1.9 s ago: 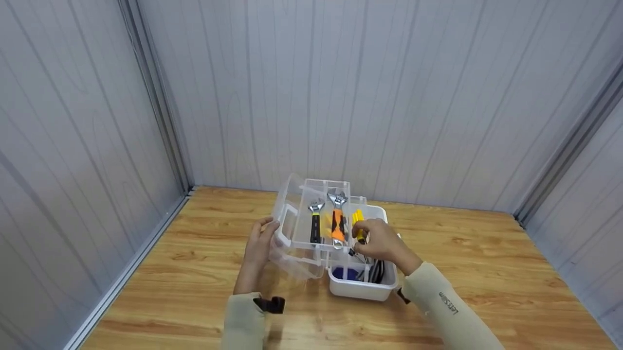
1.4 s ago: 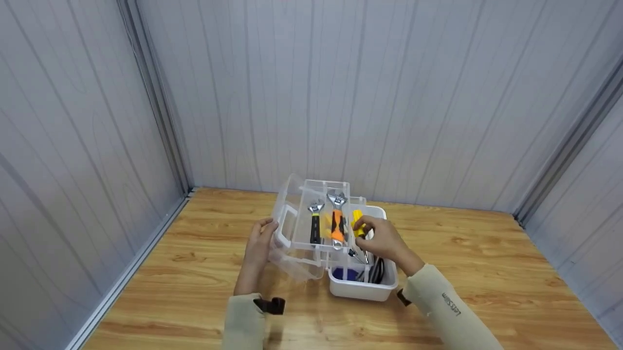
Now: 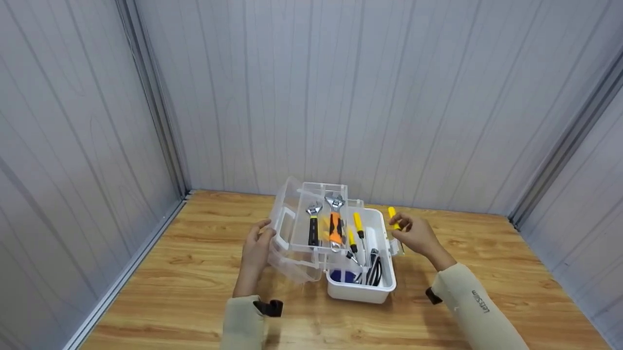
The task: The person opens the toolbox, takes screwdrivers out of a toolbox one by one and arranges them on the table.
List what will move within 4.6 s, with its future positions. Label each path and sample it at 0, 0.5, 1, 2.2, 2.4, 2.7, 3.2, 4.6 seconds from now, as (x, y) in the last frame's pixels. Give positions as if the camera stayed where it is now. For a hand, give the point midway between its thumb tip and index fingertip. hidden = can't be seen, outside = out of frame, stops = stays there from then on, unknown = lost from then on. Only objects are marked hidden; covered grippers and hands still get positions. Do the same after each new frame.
yellow-handled screwdriver: (397, 227) (404, 235) (404, 244) (408, 254) stops
right hand: (388, 227) (395, 234) (396, 243) (400, 257) (400, 257) (400, 258) (399, 259) (396, 229)

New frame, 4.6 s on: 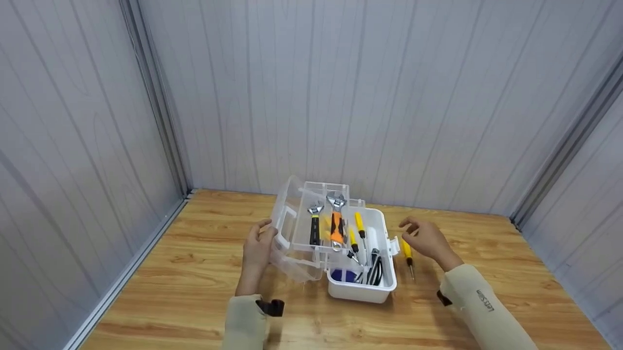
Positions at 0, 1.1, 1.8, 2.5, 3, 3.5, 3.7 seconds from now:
right hand: (398, 229) (354, 232) (348, 243) (348, 245) (348, 245) (349, 239) (350, 237)

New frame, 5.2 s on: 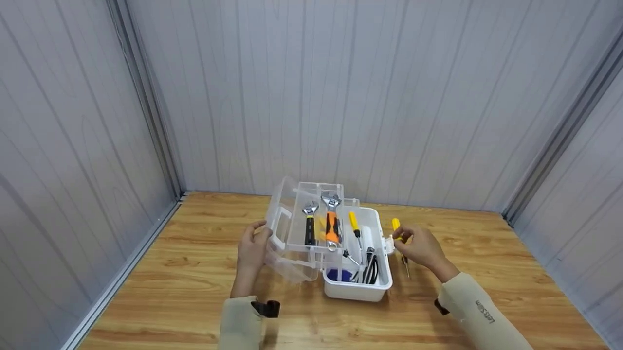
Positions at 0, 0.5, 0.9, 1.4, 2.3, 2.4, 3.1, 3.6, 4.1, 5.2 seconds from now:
yellow-handled screwdriver: (400, 238) (411, 244) (417, 251) (416, 255) (416, 257) (416, 258) (416, 260) (416, 260) (416, 260) hidden
right hand: (392, 239) (403, 246) (409, 251) (408, 255) (407, 260) (407, 259) (413, 245) (411, 238) (397, 233) unknown

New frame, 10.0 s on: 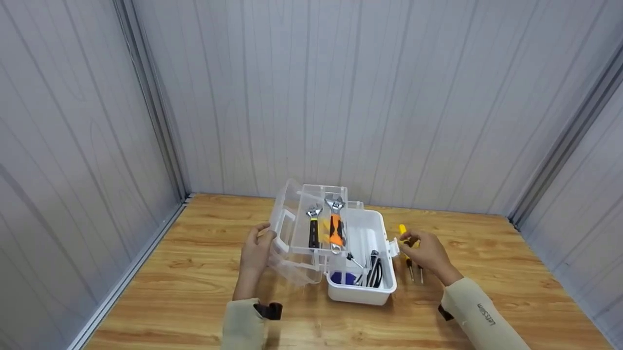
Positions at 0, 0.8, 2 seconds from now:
yellow-handled screwdriver: (407, 243) (401, 255) hidden
right hand: (397, 241) (392, 255) unknown

